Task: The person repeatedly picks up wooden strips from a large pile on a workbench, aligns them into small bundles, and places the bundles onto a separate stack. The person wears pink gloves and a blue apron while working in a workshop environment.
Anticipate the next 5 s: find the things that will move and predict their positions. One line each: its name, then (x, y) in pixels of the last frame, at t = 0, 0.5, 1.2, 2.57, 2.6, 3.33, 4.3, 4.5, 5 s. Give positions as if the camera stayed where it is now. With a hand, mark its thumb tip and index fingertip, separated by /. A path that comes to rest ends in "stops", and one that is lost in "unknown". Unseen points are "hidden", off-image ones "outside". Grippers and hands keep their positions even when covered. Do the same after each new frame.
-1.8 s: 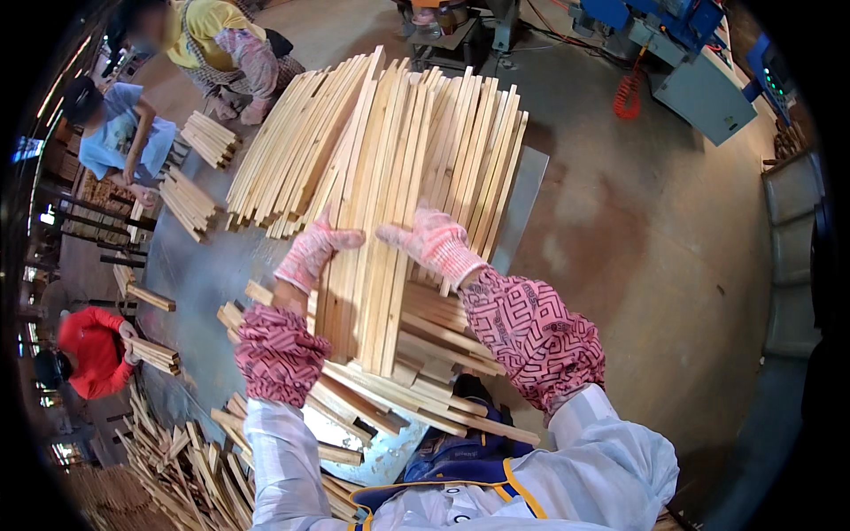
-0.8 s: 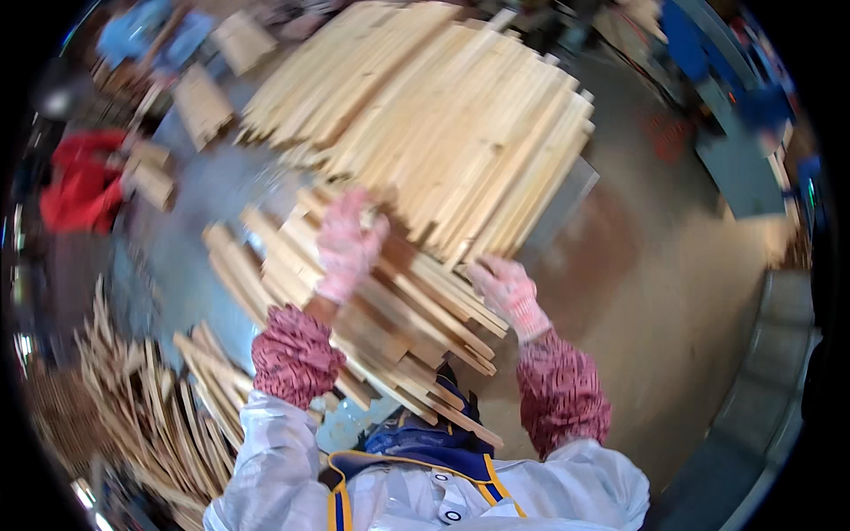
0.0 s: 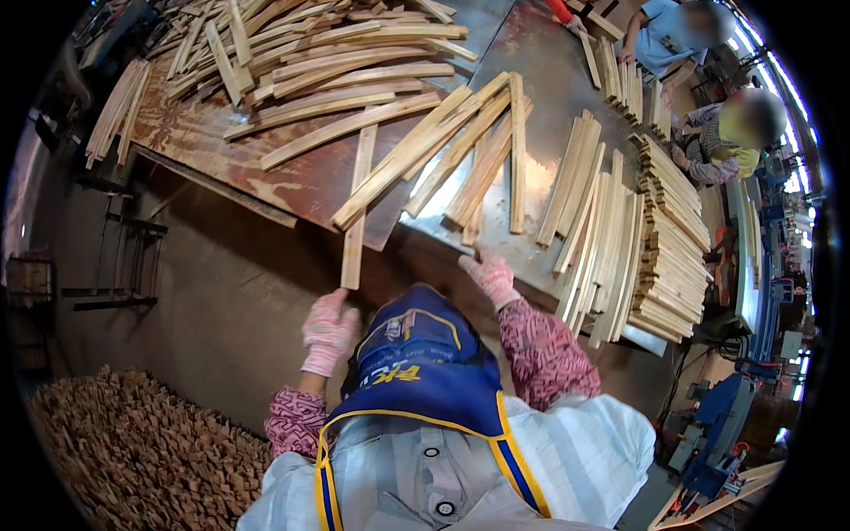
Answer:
curved wooden strip: (359, 196) (354, 197) (336, 190) (229, 223) (221, 228) (151, 181) (142, 124) (137, 110) (135, 122)
long pale wooden strip: (401, 157) (392, 161) (469, 187) (469, 187) (469, 187) hidden hidden hidden hidden
curved wooden strip: (351, 127) (351, 127) (309, 127) (304, 121) (304, 121) (304, 121) hidden hidden hidden
curved wooden strip: hidden hidden hidden hidden hidden (233, 62) (233, 62) (232, 51) (183, 89)
left hand: (354, 313)/(342, 291) (352, 303)/(328, 276) (305, 287)/(298, 260) (248, 299)/(252, 300) (243, 299)/(247, 301) (156, 216)/(148, 220) (136, 155)/(126, 146) (139, 144)/(130, 133) (171, 121)/(189, 120)
right hand: (462, 260)/(475, 249) (377, 174)/(383, 162) (388, 121)/(388, 109) (321, 271)/(332, 252) (311, 273)/(320, 254) (188, 181)/(196, 176) (230, 111)/(250, 92) (247, 92)/(261, 66) (211, 72)/(229, 56)

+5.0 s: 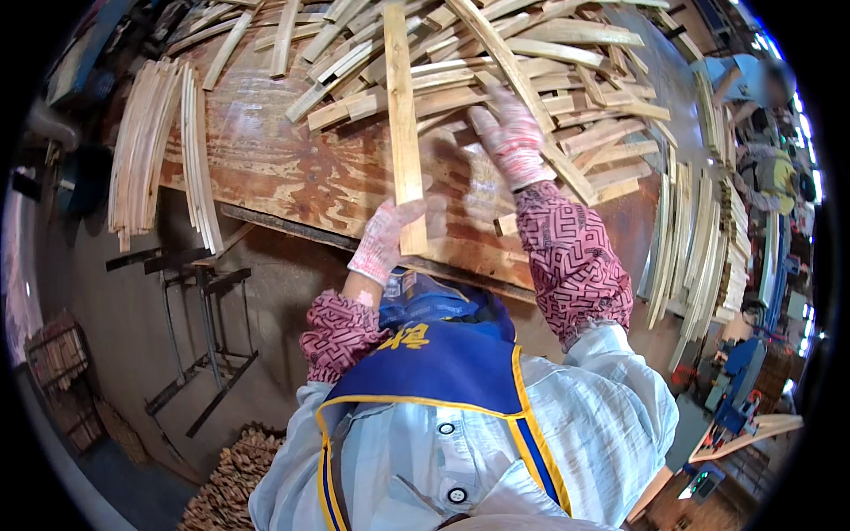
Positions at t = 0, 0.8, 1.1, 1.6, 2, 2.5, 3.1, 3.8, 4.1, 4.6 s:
curved wooden strip: (404, 126) (269, 165) (283, 157) (283, 148) stops
long curved wooden strip: (511, 73) (477, 63) (439, 44) (261, 134) (214, 157) (214, 164) stops
curved wooden strip: hidden hidden hidden (337, 67) (337, 67) (346, 65) (362, 69) (319, 116) (324, 138) (414, 43)
curved wooden strip: hidden hidden hidden (381, 93) (381, 93) (399, 94) (392, 114) (352, 108) (357, 151) (674, 19)
left hand: (423, 202)/(428, 187) (312, 222)/(299, 215) (313, 192)/(273, 169) (250, 218)/(240, 211) (223, 201)/(206, 200) (351, 101)/(340, 95) (310, 117)/(308, 110) (262, 184)/(268, 176) (243, 274)/(257, 252) (228, 217)/(239, 177)
right hand: (472, 110)/(490, 85) (534, 120)/(470, 124) (447, 156)/(451, 154) (438, 91)/(452, 62) (464, 93)/(476, 75) (388, 102)/(395, 87) (388, 139)/(378, 132) (295, 218)/(266, 204) (276, 276)/(250, 268) (572, 27)/outside

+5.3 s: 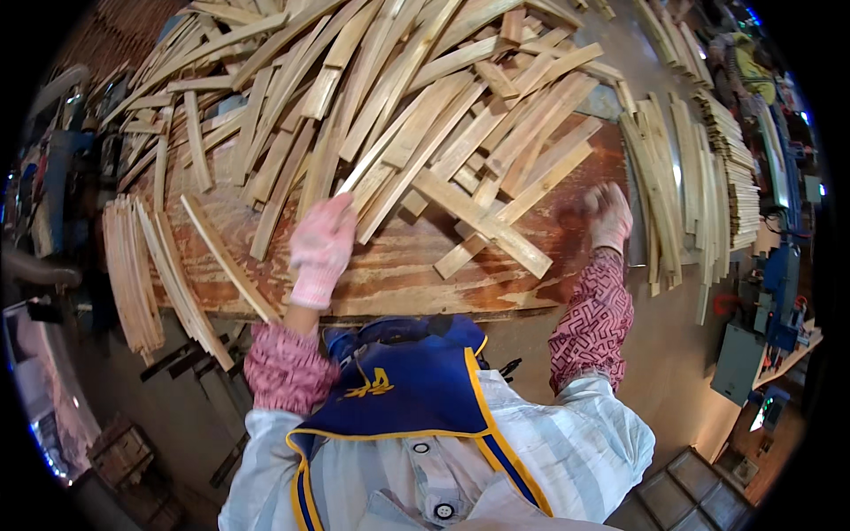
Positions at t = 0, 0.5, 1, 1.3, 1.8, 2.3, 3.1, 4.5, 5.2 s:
curved wooden strip: (418, 130) (418, 130) (436, 199) (463, 189) (224, 178) (177, 266) (170, 273) hidden hidden
long pale wooden strip: (414, 159) (404, 166) (404, 312) (413, 274) (449, 239) (436, 287) (436, 287) hidden hidden
curved wooden strip: hidden hidden hidden hidden hidden hidden (468, 102) (240, 146) (248, 221)
left hand: (339, 224)/(325, 204) (326, 239)/(318, 231) (412, 213)/(430, 200) (459, 214)/(480, 206) (205, 208)/(193, 196) (189, 292)/(182, 280) (190, 285)/(168, 272) (261, 170)/(283, 161) (270, 247)/(273, 243)
right hand: (597, 178)/(595, 176) (356, 212)/(368, 231) (431, 277)/(427, 257) (469, 268)/(422, 258) (501, 246)/(508, 240) (421, 107)/(432, 106) (460, 127)/(459, 118) (321, 159)/(295, 150) (343, 153)/(338, 123)

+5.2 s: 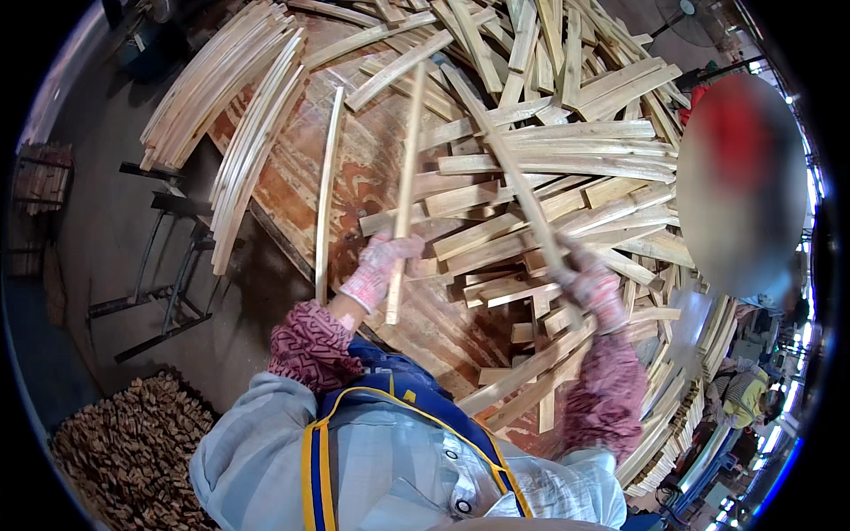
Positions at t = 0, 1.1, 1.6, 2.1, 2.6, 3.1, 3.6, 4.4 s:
curved wooden strip: (408, 189) (260, 161) stops
long curved wooden strip: (509, 173) (329, 199) (365, 189) (492, 239) (604, 404) (648, 410) (648, 410) hidden
long curved wooden strip: hidden hidden (497, 132) (497, 132) (516, 134) (539, 146) (550, 276) (391, 244)
left hand: (412, 238)/(413, 235) (373, 236)/(381, 220) (350, 241)/(360, 232) (446, 283)/(456, 246) (460, 161)/(453, 139) (488, 192)/(481, 184) (536, 325)/(522, 304) (386, 274)/(395, 265)
right hand: (551, 267)/(560, 235) (360, 269)/(362, 277) (447, 147)/(446, 130) (460, 234)/(487, 210) (616, 366)/(639, 379) (574, 264)/(593, 274) (611, 336)/(619, 337) (523, 269)/(549, 249)

